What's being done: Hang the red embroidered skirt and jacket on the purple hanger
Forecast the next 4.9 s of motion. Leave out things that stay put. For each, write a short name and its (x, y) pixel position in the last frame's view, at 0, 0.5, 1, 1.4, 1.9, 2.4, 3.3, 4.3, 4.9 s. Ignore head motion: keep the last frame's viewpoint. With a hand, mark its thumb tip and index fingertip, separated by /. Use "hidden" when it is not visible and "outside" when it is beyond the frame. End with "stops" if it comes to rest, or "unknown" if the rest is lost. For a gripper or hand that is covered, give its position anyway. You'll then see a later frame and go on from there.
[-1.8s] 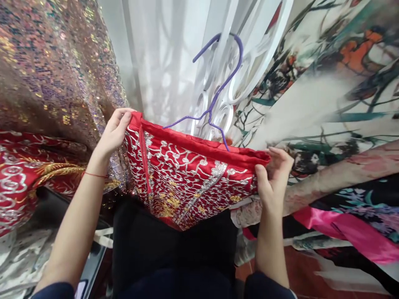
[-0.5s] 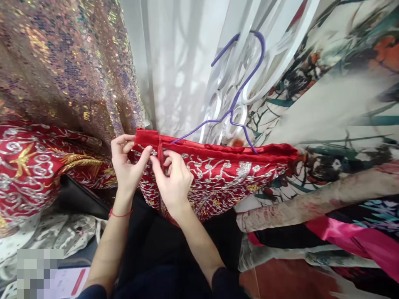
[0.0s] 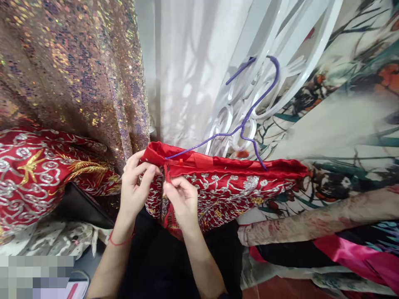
red embroidered skirt: (212, 187) (212, 186) (210, 185) (211, 186) (219, 187) (215, 189) (223, 185) (218, 184) (225, 185)
left hand: (152, 167)/(158, 175) (163, 183)/(161, 183) (166, 175)/(160, 183) (163, 171)/(161, 174) (166, 192)/(160, 189) (152, 197)/(145, 191) (165, 190)/(148, 172) (162, 156)/(162, 158) (163, 148)/(161, 149)
right hand: (164, 183)/(165, 196) (164, 204)/(158, 193) (173, 210)/(171, 209) (180, 216)/(175, 219) (179, 199)/(175, 195) (158, 182)/(156, 185) (191, 184)/(188, 185) (161, 165)/(161, 163) (181, 147)/(175, 152)

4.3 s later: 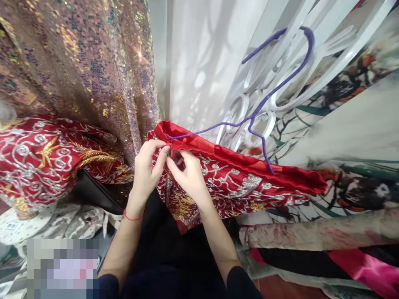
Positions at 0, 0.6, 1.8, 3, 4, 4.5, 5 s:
red embroidered skirt: (224, 181) (234, 183) (232, 182) (203, 181) (208, 183) (199, 191) (200, 195)
left hand: (167, 149)/(167, 150) (169, 141)/(167, 142) (181, 168)/(172, 166) (145, 133)/(144, 131) (165, 138)/(152, 139) (166, 140)/(161, 134) (123, 176)/(124, 177)
right hand: (166, 157)/(166, 156) (187, 140)/(181, 145) (176, 159)/(168, 157) (208, 150)/(204, 149) (290, 157)/(299, 170) (279, 169)/(293, 162) (71, 165)/(40, 161)

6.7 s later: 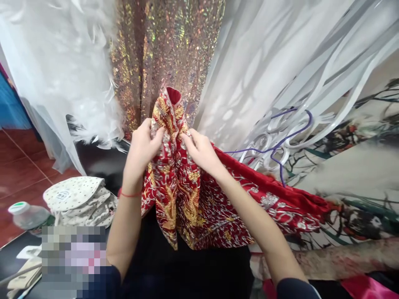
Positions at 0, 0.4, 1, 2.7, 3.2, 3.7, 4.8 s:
red and gold embroidered jacket: (170, 162) (160, 172) (156, 176) (166, 172) (171, 166) (171, 173) (189, 196)
left hand: (163, 129)/(155, 130) (152, 131)/(147, 137) (133, 126)/(134, 132) (166, 130)/(167, 139) (169, 137)/(170, 135) (191, 138)/(186, 142) (249, 143)/(240, 153)
right hand: (185, 133)/(187, 142) (182, 139)/(187, 136) (173, 106)/(164, 99) unknown

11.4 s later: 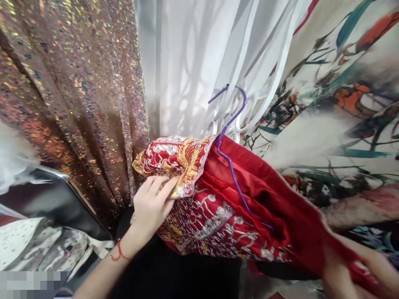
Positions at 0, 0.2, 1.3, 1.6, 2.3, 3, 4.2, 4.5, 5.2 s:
red and gold embroidered jacket: (215, 166) (213, 161) (169, 168) (177, 162) (185, 167) (181, 174) (179, 168) (186, 170) (215, 195)
purple hanger: (221, 138) (221, 138) (215, 135) (213, 134) (214, 136) (213, 136) (216, 133) (219, 132) (220, 134)
left hand: (168, 188)/(177, 180) (162, 184)/(164, 181) (239, 171)/(232, 164) (236, 167)/(232, 161) (234, 160)/(233, 160) (235, 163)/(234, 162) (236, 177)/(235, 167) (241, 171)/(240, 158) (206, 223)/(195, 205)

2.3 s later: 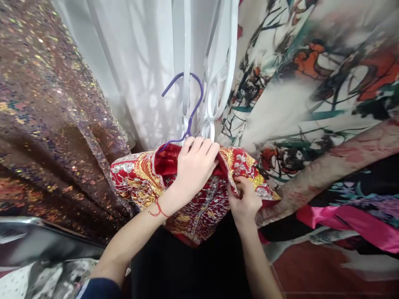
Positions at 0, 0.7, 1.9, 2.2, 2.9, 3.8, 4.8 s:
red and gold embroidered jacket: (168, 170) (167, 179) (162, 174) (170, 173) (206, 189) (205, 192) (207, 193)
left hand: (214, 152)/(213, 152) (215, 155)/(215, 154) (220, 168)/(216, 159) (223, 161)/(219, 149) (203, 218)/(188, 205) (180, 200)/(179, 199) unknown
right hand: (229, 183)/(231, 178) (248, 193)/(244, 194) (285, 211)/(281, 215) (299, 213)/(296, 212) unknown

